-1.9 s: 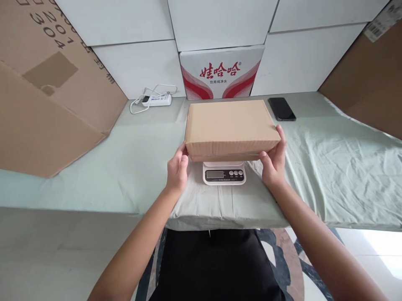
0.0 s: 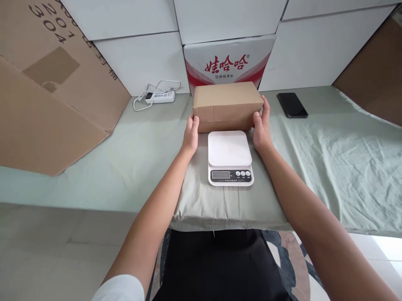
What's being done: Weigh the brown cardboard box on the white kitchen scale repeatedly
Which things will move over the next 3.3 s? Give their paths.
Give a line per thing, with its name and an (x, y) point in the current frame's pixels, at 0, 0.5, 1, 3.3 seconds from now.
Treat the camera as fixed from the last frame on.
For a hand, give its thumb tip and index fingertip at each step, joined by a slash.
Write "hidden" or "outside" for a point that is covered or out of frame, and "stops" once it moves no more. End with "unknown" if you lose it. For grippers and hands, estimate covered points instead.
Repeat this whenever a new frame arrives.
small brown cardboard box: (227, 106) (227, 107) (243, 110) (232, 108)
left hand: (195, 115)/(200, 112) (192, 115)/(198, 112) (189, 142)/(201, 124) (190, 111)/(198, 108)
right hand: (254, 115)/(258, 95) (252, 116)/(256, 97) (276, 146)/(296, 103) (257, 117)/(265, 99)

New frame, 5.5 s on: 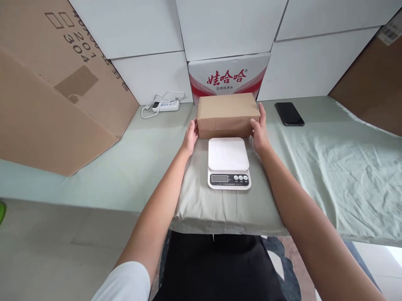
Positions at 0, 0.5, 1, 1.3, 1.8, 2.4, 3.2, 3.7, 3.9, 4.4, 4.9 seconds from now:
small brown cardboard box: (227, 115) (228, 114) (240, 138) (235, 137) (232, 107) (227, 116) (238, 112) (237, 133) (237, 131) (227, 116) (227, 117)
left hand: (190, 117)/(201, 116) (194, 117)/(206, 113) (181, 162)/(202, 141) (180, 159)/(199, 140) (180, 122)/(201, 111) (189, 117)/(198, 113) (194, 134)/(200, 115) unknown
right hand: (249, 121)/(258, 104) (253, 118)/(260, 101) (272, 161)/(285, 132) (269, 155)/(280, 128) (264, 125)/(274, 94) (251, 122)/(262, 106) (265, 135)/(283, 102) (269, 156)/(287, 126) (267, 152)/(284, 120) (249, 120)/(256, 100) (250, 126)/(259, 108)

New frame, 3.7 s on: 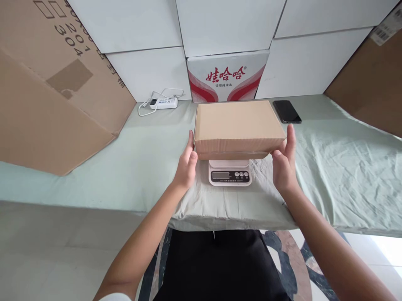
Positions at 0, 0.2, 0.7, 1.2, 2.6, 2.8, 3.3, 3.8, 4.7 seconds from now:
small brown cardboard box: (237, 130) (238, 128) (227, 113) (227, 114) (236, 130) (239, 120) (229, 111) (229, 114) (242, 126)
right hand: (270, 152)/(287, 123) (268, 148)/(285, 117) (250, 116)/(256, 97) (250, 123)/(259, 105) (268, 149)/(282, 118) (272, 140)/(285, 106) (253, 116)/(259, 96) unknown

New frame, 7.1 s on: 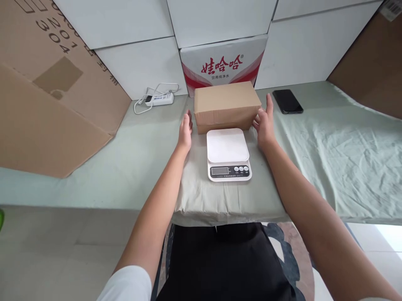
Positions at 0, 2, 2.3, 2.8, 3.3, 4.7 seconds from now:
small brown cardboard box: (227, 107) (235, 124) (237, 98) (226, 104) stops
left hand: (184, 112)/(192, 109) (193, 149)/(199, 133) (182, 128)/(193, 119) (192, 112)/(198, 112) (182, 111)/(189, 109) (193, 114)/(200, 111)
right hand: (258, 111)/(264, 93) (270, 144)/(278, 114) (284, 122)/(291, 84) (248, 112)/(254, 92) (255, 112)/(257, 93) (251, 111)/(250, 96)

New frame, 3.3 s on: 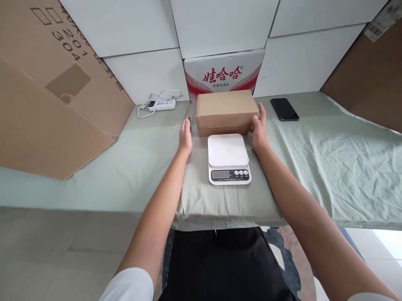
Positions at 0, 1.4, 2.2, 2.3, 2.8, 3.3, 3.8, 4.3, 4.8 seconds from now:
small brown cardboard box: (227, 112) (227, 113) (228, 112) (229, 104) (236, 125) (237, 130) stops
left hand: (185, 116)/(190, 114) (195, 119)/(201, 117) (197, 118)/(203, 115) (198, 117)/(203, 111) (188, 149)/(201, 134) (192, 150)/(204, 136) (184, 153)/(180, 129) (190, 149)/(186, 129) (191, 149)/(190, 130)
right hand: (254, 118)/(256, 101) (251, 117)/(249, 104) (251, 116)/(251, 100) (258, 113)/(259, 93) (263, 150)/(279, 113) (266, 144)/(276, 114) (283, 145)/(295, 113) (292, 131)/(286, 115) (286, 129)/(275, 117)

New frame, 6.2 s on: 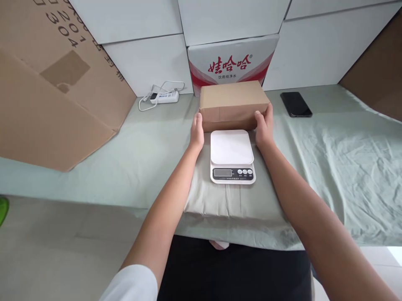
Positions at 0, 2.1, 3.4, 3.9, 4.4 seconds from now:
small brown cardboard box: (233, 106) (234, 106) (235, 106) (244, 125) (240, 128)
left hand: (197, 112)/(205, 109) (194, 112)/(201, 110) (202, 109)/(207, 107) (194, 154)/(202, 131) (192, 156)/(203, 140)
right hand: (254, 112)/(257, 100) (261, 112)/(263, 100) (256, 112)/(260, 97) (271, 147)/(292, 110) (268, 152)/(283, 121)

